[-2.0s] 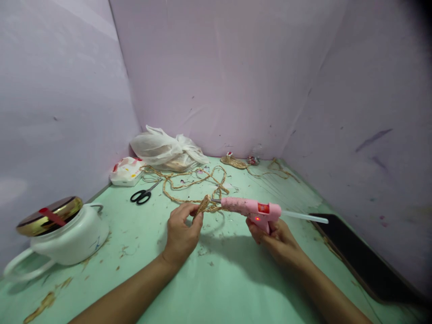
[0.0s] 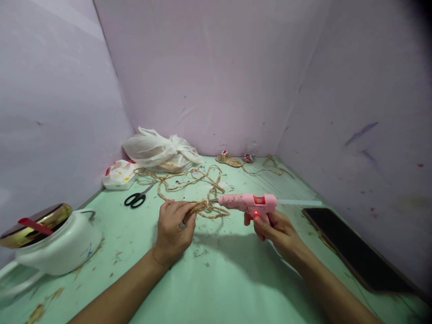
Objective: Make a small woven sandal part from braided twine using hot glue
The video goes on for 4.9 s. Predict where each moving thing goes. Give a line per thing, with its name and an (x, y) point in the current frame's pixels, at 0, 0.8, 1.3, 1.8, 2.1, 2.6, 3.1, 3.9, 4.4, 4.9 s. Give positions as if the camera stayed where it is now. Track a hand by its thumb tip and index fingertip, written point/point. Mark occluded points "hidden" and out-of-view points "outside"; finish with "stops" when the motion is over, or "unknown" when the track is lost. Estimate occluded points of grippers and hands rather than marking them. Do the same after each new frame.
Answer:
pink hot glue gun: (252, 204) (250, 205) (267, 190) (273, 204) stops
coiled braided twine sandal piece with trailing braid: (196, 209) (195, 208) (202, 220) (208, 235) (211, 237) (214, 243) (215, 244) (216, 243) (216, 243) (212, 247)
left hand: (192, 214)/(196, 208) (192, 213)/(194, 207) (198, 224)/(200, 224) (198, 239)/(202, 244) (201, 243)/(203, 248) (204, 248)/(207, 253) stops
right hand: (252, 217)/(248, 226) (252, 219)/(250, 230) (261, 199)/(265, 207) (253, 209)/(254, 210) (224, 246)/(228, 244) (228, 245)/(233, 245) (232, 237)/(230, 237) (231, 234)/(226, 236) (232, 233)/(224, 235) (218, 253)/(213, 246)

